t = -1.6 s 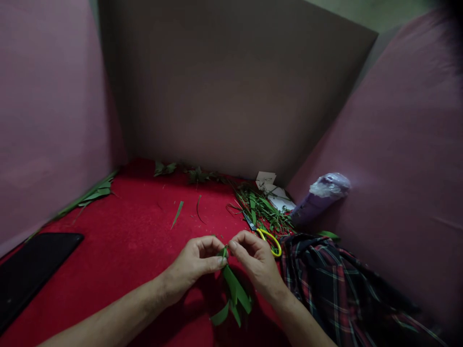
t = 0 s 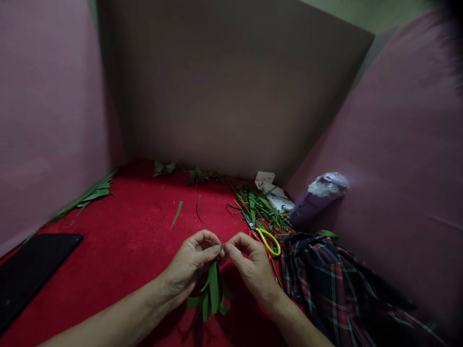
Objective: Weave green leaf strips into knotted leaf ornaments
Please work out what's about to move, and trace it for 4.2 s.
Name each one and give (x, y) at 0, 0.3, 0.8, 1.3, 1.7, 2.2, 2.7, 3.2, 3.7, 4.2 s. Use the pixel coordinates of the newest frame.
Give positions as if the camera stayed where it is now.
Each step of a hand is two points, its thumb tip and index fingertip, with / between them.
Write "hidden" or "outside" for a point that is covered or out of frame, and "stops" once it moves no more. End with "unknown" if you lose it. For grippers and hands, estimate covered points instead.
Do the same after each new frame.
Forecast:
green leaf strip ornament: (213, 285) (212, 286) (212, 284) (211, 282) (209, 282) (211, 284) (215, 283) (208, 262) (201, 246) (200, 255)
left hand: (223, 248)/(218, 245) (224, 247)/(218, 247) (223, 245)/(216, 244) (222, 243)/(216, 243) (221, 244)/(215, 242) (222, 245)/(216, 244) (225, 250)/(219, 247) (210, 234)/(207, 231) (197, 216)/(194, 212) (201, 222)/(193, 220)
right hand: (227, 243)/(225, 256) (226, 244)/(226, 257) (227, 241)/(223, 251) (222, 242)/(225, 254) (219, 245)/(221, 258) (224, 240)/(224, 245) (227, 243)/(227, 250) (228, 240)/(227, 248) (189, 273)/(194, 280) (191, 282)/(196, 285)

